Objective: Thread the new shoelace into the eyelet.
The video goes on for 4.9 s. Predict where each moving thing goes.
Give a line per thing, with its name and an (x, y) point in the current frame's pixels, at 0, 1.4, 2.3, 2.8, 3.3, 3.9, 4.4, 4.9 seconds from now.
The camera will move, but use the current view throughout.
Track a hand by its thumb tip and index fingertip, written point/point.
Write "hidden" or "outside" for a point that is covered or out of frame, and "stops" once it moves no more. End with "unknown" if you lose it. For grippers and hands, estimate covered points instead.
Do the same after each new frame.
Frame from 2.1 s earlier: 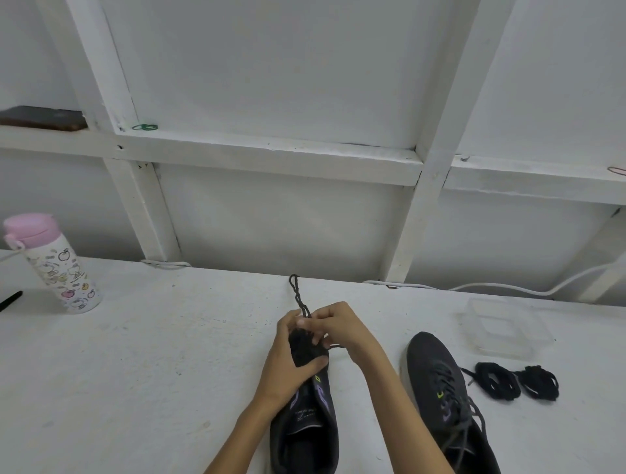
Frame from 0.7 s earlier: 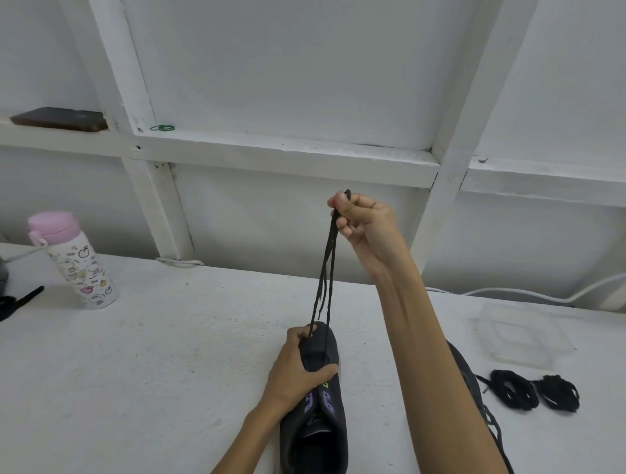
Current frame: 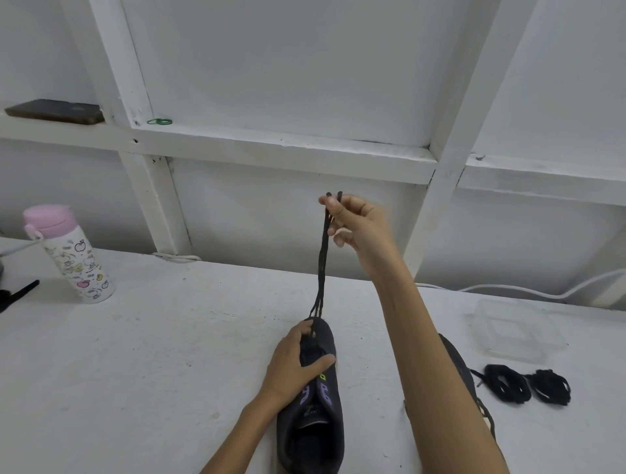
black shoelace: (324, 256) (317, 294) (311, 348) (309, 355) (306, 358) (311, 350) stops
left hand: (335, 355)/(317, 324) (330, 342)/(324, 340) (202, 350)/(204, 332) (245, 316)/(246, 296) (292, 309)/(293, 312) (284, 347)/(290, 346) (292, 365)/(294, 361) (292, 360)/(293, 361)
right hand: (327, 201)/(322, 205) (323, 327)/(328, 296) (384, 364)/(370, 353) (355, 308)/(356, 301) (345, 295)/(341, 298) (336, 354)/(333, 352) (334, 361)/(331, 361) (334, 359)/(330, 365)

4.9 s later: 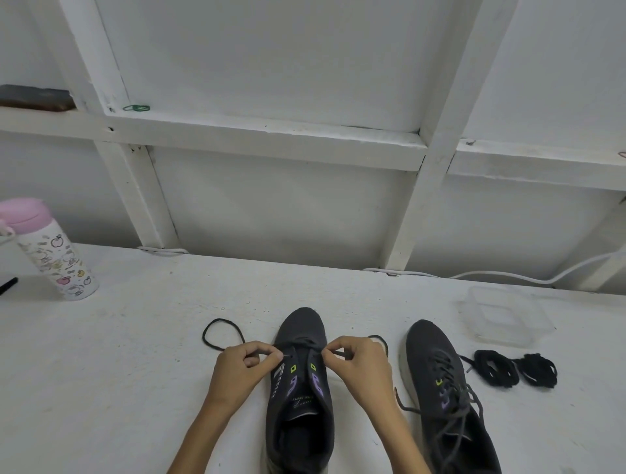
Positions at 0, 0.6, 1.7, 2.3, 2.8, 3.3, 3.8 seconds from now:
black shoelace: (301, 347) (297, 347) (297, 342) (305, 343) (304, 342) (303, 340) (282, 315)
left hand: (281, 353)/(282, 353) (286, 351)/(283, 358) (296, 350)/(298, 348) (312, 357)/(314, 353) (296, 336)/(295, 345) (299, 344)/(303, 340) (314, 349)/(313, 326)
right hand: (324, 350)/(320, 356) (311, 346)/(310, 345) (305, 340)/(307, 346) (309, 354)/(316, 343) (320, 359)/(314, 342) (300, 345)/(302, 344) (306, 348)/(295, 348)

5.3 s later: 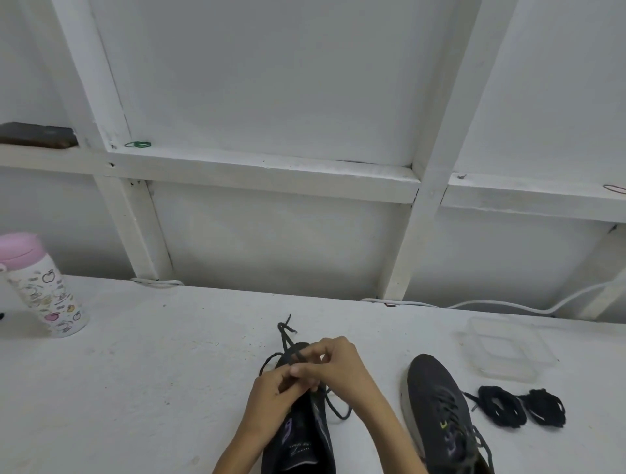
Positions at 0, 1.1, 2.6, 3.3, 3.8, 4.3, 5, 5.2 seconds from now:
black shoelace: (289, 347) (297, 319) (312, 307) (300, 392) (300, 392) (299, 388) (303, 390) (305, 390)
left hand: (312, 374)/(318, 380) (312, 370)/(317, 374) (315, 342)/(321, 331) (188, 382)/(179, 385) (266, 331)/(269, 329) (271, 380)/(279, 379) (315, 413)/(318, 407) (313, 403)/(312, 402)
right hand: (288, 369)/(290, 364) (306, 316)/(318, 325) (317, 310)/(309, 291) (371, 368)/(375, 357) (324, 330)/(318, 325) (319, 394)/(313, 398) (311, 396)/(316, 399) (312, 402)/(318, 403)

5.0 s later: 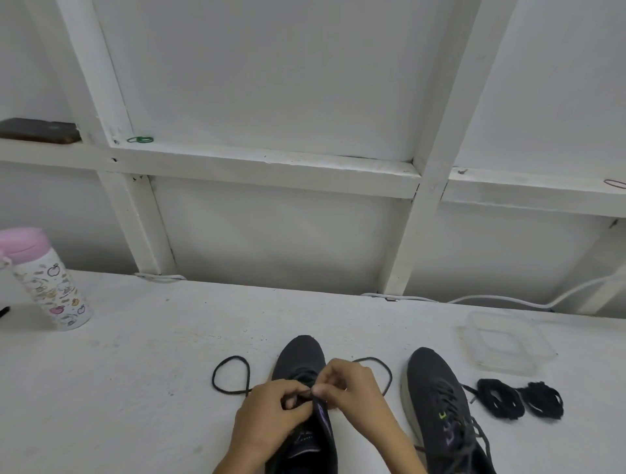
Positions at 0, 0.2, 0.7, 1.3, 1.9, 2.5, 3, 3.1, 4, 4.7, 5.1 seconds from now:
black shoelace: (304, 381) (306, 381) (300, 378) (295, 383) (298, 381) (299, 381) (304, 378) (304, 378) (279, 362) (309, 313) (298, 351)
left hand: (316, 404)/(319, 397) (314, 394)/(313, 393) (289, 362)/(292, 362) (280, 406)/(288, 408) (286, 391)/(288, 396) (299, 398)/(303, 387) (299, 389)/(303, 390) (299, 387)/(305, 387) (322, 393)/(324, 371) (318, 380)/(322, 376) (315, 372)/(324, 378)
right hand: (312, 387)/(317, 390) (313, 393)/(319, 394) (308, 378)/(305, 383) (294, 401)/(292, 397) (294, 402)/(285, 397) (305, 398)/(301, 402) (313, 388)/(315, 375) (311, 391)/(312, 381) (297, 378)/(292, 383) (316, 243)/(311, 238) (292, 362)/(309, 375)

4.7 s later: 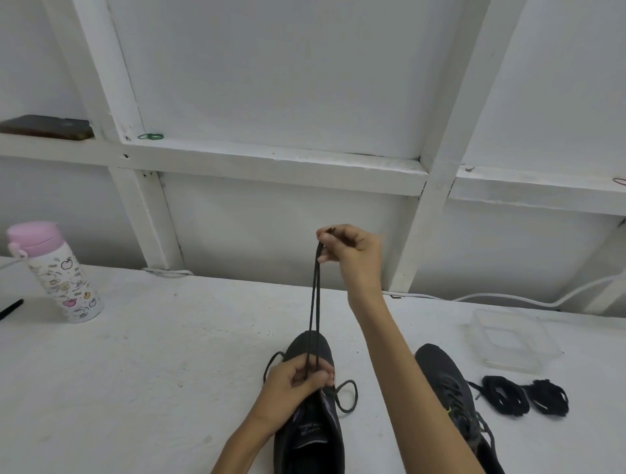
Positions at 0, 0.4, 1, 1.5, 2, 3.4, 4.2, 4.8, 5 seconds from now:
black shoelace: (316, 308) (305, 345) (328, 299) (329, 313) (318, 332) (312, 375) stops
left hand: (325, 374)/(329, 370) (322, 366)/(331, 372) (332, 386)/(332, 371) (325, 353)/(333, 355) (337, 390)/(330, 358) (253, 328)/(242, 303) (288, 344)/(292, 345) (284, 389)/(286, 389) (284, 390)/(288, 391)
right hand: (324, 239)/(320, 234) (300, 356)/(316, 369) (329, 247)/(329, 253) (305, 336)/(322, 357) (312, 309)/(318, 316) (355, 314)/(352, 309) (341, 376)/(338, 382) (340, 391)/(336, 399) (337, 388)/(338, 398)

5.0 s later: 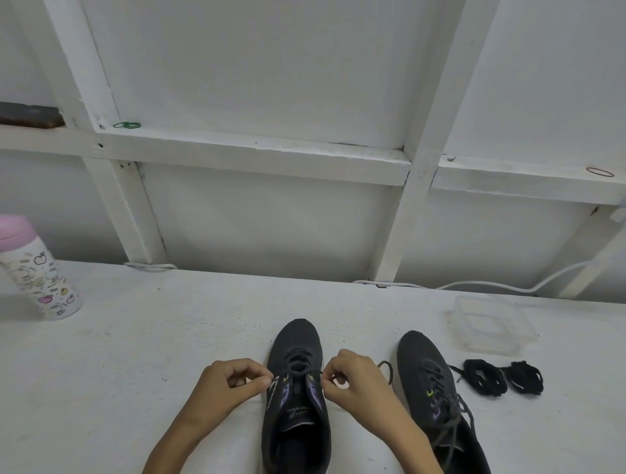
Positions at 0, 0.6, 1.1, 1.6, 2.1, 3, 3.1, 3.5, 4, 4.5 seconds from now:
left hand: (269, 379)/(274, 381) (279, 388)/(283, 390) (288, 385)/(289, 390) (286, 383)/(297, 378) (309, 380)/(309, 375) (298, 374)/(304, 370) (297, 374)/(301, 367) (299, 378)/(298, 374) (319, 385)/(318, 356) (317, 384)/(316, 379)
right hand: (323, 376)/(324, 385) (292, 385)/(288, 381) (286, 393)/(281, 395) (300, 382)/(303, 388) (313, 386)/(307, 378) (294, 374)/(296, 379) (298, 375)/(297, 377) (293, 380)/(290, 372) (291, 380)/(294, 377) (297, 326)/(294, 324)

